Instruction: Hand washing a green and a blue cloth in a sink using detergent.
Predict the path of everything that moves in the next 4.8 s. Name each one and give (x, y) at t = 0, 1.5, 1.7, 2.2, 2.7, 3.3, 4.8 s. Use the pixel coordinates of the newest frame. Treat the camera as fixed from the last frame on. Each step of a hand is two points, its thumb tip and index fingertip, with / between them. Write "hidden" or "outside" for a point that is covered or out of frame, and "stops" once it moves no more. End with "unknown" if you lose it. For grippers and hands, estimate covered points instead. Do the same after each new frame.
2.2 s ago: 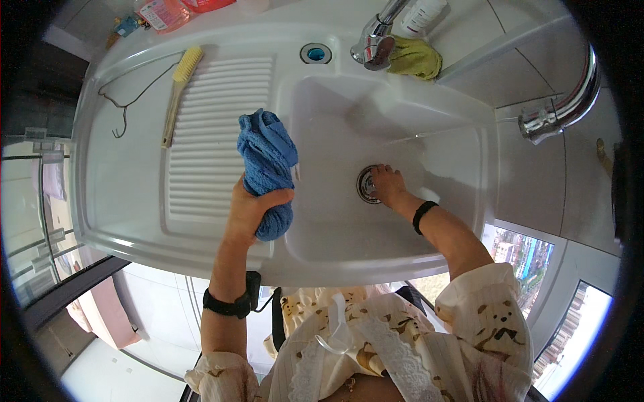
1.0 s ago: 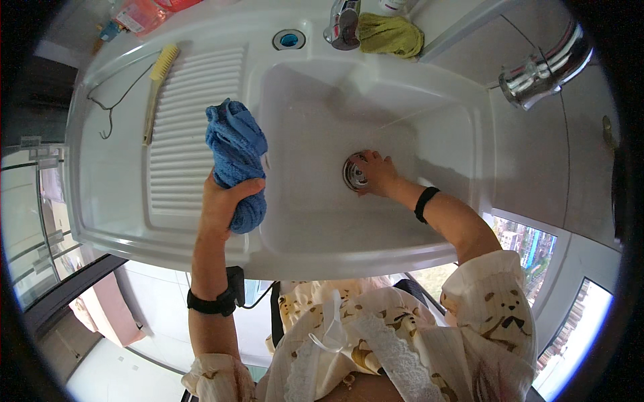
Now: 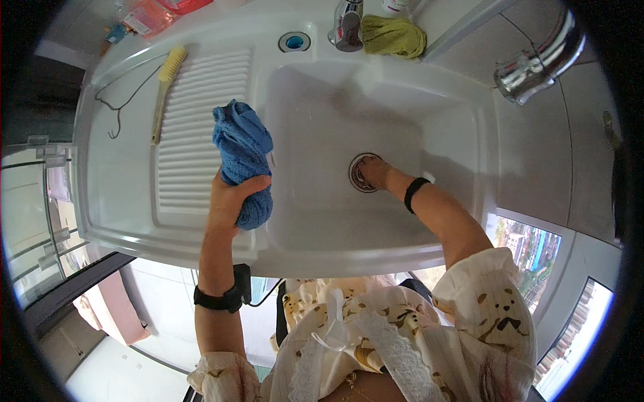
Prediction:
blue cloth: (243, 162) (299, 155) (310, 149) (329, 152) (312, 153) (295, 153) (348, 172)
round metal drain stopper: (364, 172) hidden (385, 203) (385, 203) (385, 203) (368, 173) (405, 147)
left hand: (268, 177)/(257, 163) (339, 160)/(323, 135) (341, 158)/(316, 124) (327, 202)/(338, 161) (352, 183)/(339, 162) (307, 190)/(306, 177) (366, 261)/(361, 182)
right hand: (370, 177)/(363, 166) (283, 147)/(288, 110) (284, 133)/(295, 93) (320, 112)/(306, 66) (284, 133)/(295, 85) (370, 174)/(371, 170) (331, 146)/(309, 111)

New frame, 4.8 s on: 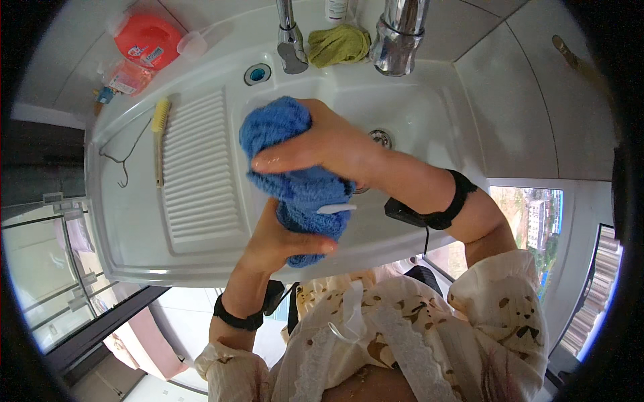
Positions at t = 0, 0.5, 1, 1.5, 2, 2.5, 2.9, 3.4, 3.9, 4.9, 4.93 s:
blue cloth: (298, 181) (299, 176) (306, 227) (308, 217) (313, 193) (320, 194) (313, 199) (309, 190) (317, 190) (281, 195) (281, 196)
round metal drain stopper: (379, 140) (379, 140) (379, 140) (379, 140) (379, 140) (379, 140) (379, 140) (379, 140) (379, 140) (353, 174) (353, 174)
left hand: (330, 248)/(323, 185) (339, 200)/(321, 176) (286, 295)/(348, 234) (333, 243)/(333, 217) (342, 200)/(339, 192) (343, 223)/(338, 189) (341, 212)/(330, 193) (339, 191)/(323, 172) (336, 204)/(322, 189) (314, 214)/(307, 207) (314, 214)/(307, 207)
right hand: (267, 168)/(257, 144) (279, 155)/(292, 129) (285, 194)/(256, 188) (269, 188)/(271, 175) (280, 161)/(285, 152) (284, 163)/(287, 163) (278, 159)/(283, 150) (277, 157)/(283, 149) (296, 155)/(301, 158) (357, 176)/(353, 173) (357, 176)/(353, 172)

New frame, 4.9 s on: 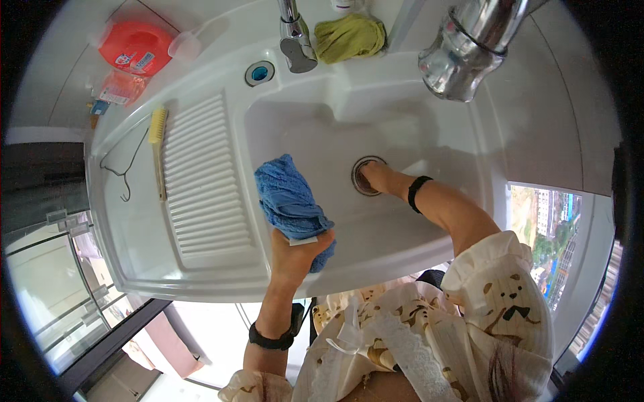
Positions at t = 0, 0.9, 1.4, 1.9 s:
blue cloth: (293, 209) (296, 205) (286, 206) (269, 212)
left hand: (330, 228)/(321, 220) (333, 226)/(322, 218) (322, 227)/(312, 213) (293, 228)/(294, 209)
right hand: (371, 176)/(367, 173) (368, 182)/(365, 163) (390, 157)/(394, 149) (416, 167)/(421, 143)

